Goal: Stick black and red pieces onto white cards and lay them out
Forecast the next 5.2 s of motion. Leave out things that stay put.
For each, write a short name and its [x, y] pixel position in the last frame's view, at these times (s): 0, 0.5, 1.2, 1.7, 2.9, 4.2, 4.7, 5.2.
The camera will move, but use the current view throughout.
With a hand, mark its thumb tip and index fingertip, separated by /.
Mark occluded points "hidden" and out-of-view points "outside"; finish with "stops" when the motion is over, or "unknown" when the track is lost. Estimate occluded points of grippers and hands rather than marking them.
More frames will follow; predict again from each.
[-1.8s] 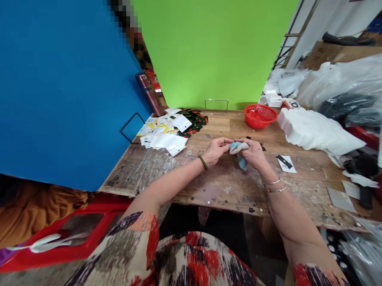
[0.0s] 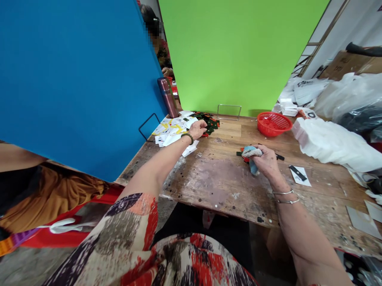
light blue-grey cloth: [250, 154] [244, 155] [269, 151] [251, 153] [260, 157] [254, 158] [253, 157] [246, 155]
black and red strip: [204, 126] [239, 147] hidden hidden hidden hidden hidden hidden
black and red strip: hidden hidden [210, 132] [225, 143] hidden hidden hidden hidden
black and red strip: hidden hidden hidden hidden hidden [204, 135] [174, 125] [236, 153]
left hand: [205, 131]/[206, 129] [237, 155]/[237, 146] [207, 140]/[209, 140] [219, 145]/[223, 144] [193, 127]/[200, 127] [200, 142]/[202, 139] [183, 126]/[177, 129] [241, 158]/[242, 159]

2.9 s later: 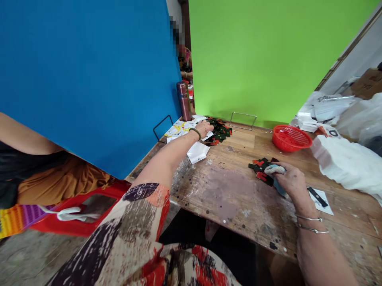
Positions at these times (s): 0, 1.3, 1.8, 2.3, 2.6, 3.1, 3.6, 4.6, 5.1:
light blue-grey cloth: [275, 172] [268, 173] [268, 172] [262, 170] [269, 168] [283, 167] [258, 171] [251, 174] [259, 167]
black and red strip: hidden [216, 142] [189, 129] [250, 166] [258, 164] hidden hidden hidden hidden
black and red strip: hidden hidden hidden hidden hidden [224, 138] [261, 162] hidden hidden
black and red strip: hidden hidden hidden hidden hidden hidden hidden [227, 143] [251, 162]
left hand: [206, 132]/[212, 132] [211, 148]/[213, 145] [197, 131]/[191, 133] [255, 171]/[256, 172] [258, 164]/[257, 167] [221, 141]/[224, 140] [254, 162]/[259, 160] [224, 142]/[227, 141] [258, 174]/[259, 164]
right hand: [274, 171]/[270, 165] [266, 172]/[262, 166] [268, 172]/[262, 166] [257, 167]/[254, 163] [268, 167]/[263, 164] [282, 167]/[280, 159] [258, 168]/[257, 156] [247, 174]/[245, 164] [257, 165]/[256, 158]

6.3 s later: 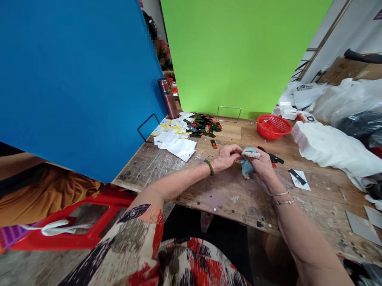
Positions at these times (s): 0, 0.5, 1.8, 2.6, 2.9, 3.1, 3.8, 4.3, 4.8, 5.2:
light blue-grey cloth: [249, 156] [264, 152] [240, 163] [241, 161] [238, 160] [243, 159] [249, 157] [244, 159] [247, 158] [260, 153]
black and red strip: hidden hidden hidden [214, 133] [236, 152] [235, 156] hidden hidden hidden hidden
black and red strip: hidden hidden hidden hidden hidden hidden [215, 132] [216, 131] [240, 148] hidden
left hand: [241, 157]/[244, 156] [210, 143]/[215, 144] [223, 131]/[221, 128] [211, 134]/[213, 133] [234, 155]/[235, 152] [247, 162]/[244, 157] [212, 136]/[215, 135] [216, 133]/[213, 132] [240, 148]/[238, 149] [204, 142]/[201, 139]
right hand: [244, 154]/[244, 153] [262, 152]/[262, 144] [242, 163]/[235, 159] [242, 163]/[236, 158] [239, 160]/[236, 149] [241, 158]/[238, 151] [249, 158]/[245, 151] [243, 160]/[239, 152] [247, 160]/[241, 154] [263, 158]/[259, 147]

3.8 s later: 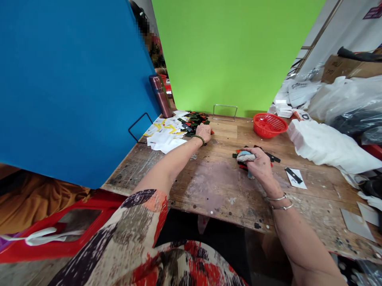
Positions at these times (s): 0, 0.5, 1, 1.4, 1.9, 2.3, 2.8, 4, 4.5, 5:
light blue-grey cloth: [245, 157] [241, 159] [244, 158] [257, 153] [243, 158] [243, 159] [263, 151] [265, 153] [250, 155] [249, 158]
black and red strip: [211, 132] [211, 131] [237, 148] hidden hidden hidden hidden hidden hidden hidden
black and red strip: hidden hidden hidden [200, 139] [206, 135] [232, 156] hidden hidden hidden hidden
black and red strip: hidden hidden hidden hidden hidden hidden hidden hidden [202, 133] [236, 156]
left hand: [208, 135]/[211, 134] [212, 133]/[209, 131] [236, 148]/[234, 149] [200, 142]/[197, 139] [204, 139]/[205, 141] [234, 160]/[237, 163] [203, 139]/[207, 139] [205, 138]/[206, 136] [201, 134]/[203, 134] [235, 159]/[237, 158]
right hand: [245, 158]/[242, 151] [240, 160]/[236, 151] [244, 160]/[238, 154] [260, 157]/[256, 147] [243, 159]/[238, 150] [238, 158]/[236, 155] [261, 153]/[262, 144] [263, 153]/[262, 148] [246, 156]/[245, 148] [242, 158]/[241, 154]

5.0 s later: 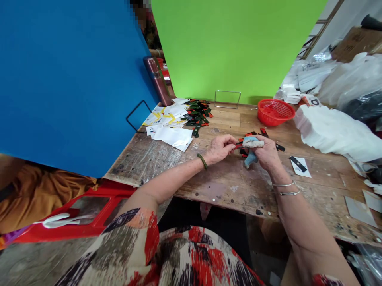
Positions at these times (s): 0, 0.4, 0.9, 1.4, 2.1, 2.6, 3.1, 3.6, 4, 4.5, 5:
light blue-grey cloth: [252, 146] [270, 141] [239, 147] [263, 142] [242, 146] [268, 140] [257, 143] [235, 155] [255, 143] [252, 142] [251, 146]
black and red strip: hidden hidden [197, 133] [197, 133] [232, 145] hidden hidden hidden hidden hidden hidden
black and red strip: hidden hidden hidden hidden hidden hidden [208, 126] [232, 145] hidden hidden hidden
black and red strip: hidden hidden hidden hidden hidden hidden hidden hidden hidden [224, 129] [238, 144]
left hand: [237, 147]/[240, 146] [198, 130]/[197, 128] [234, 139]/[236, 138] [232, 145]/[234, 141] [242, 154]/[242, 146] [227, 133]/[232, 131] [203, 130]/[209, 128] [237, 149]/[237, 147] [225, 130]/[230, 129] [221, 132]/[225, 133] [232, 144]/[239, 141]
right hand: [245, 146]/[243, 142] [267, 142]/[267, 136] [240, 148]/[240, 132] [254, 141]/[253, 139] [242, 147]/[239, 137] [267, 141]/[264, 135] [257, 143]/[254, 136] [233, 152]/[231, 137] [253, 144]/[252, 135] [253, 144]/[251, 131] [252, 147]/[247, 142]

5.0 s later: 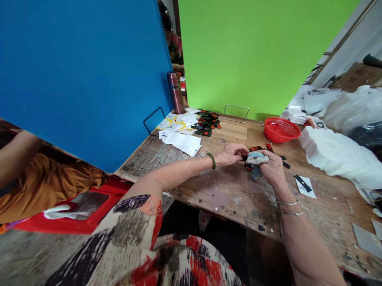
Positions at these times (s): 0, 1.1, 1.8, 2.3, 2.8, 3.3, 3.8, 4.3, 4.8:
light blue-grey cloth: [257, 160] [260, 159] [253, 161] [253, 161] [243, 163] [246, 161] [248, 159] [263, 158] [270, 156]
black and red strip: hidden hidden [197, 123] [197, 126] [235, 157] hidden hidden hidden hidden
black and red strip: hidden hidden hidden hidden hidden [208, 138] [234, 149] hidden hidden
right hand: [258, 160]/[253, 155] [261, 160]/[256, 155] [253, 162]/[249, 156] [254, 162]/[249, 156] [240, 162]/[236, 157] unknown

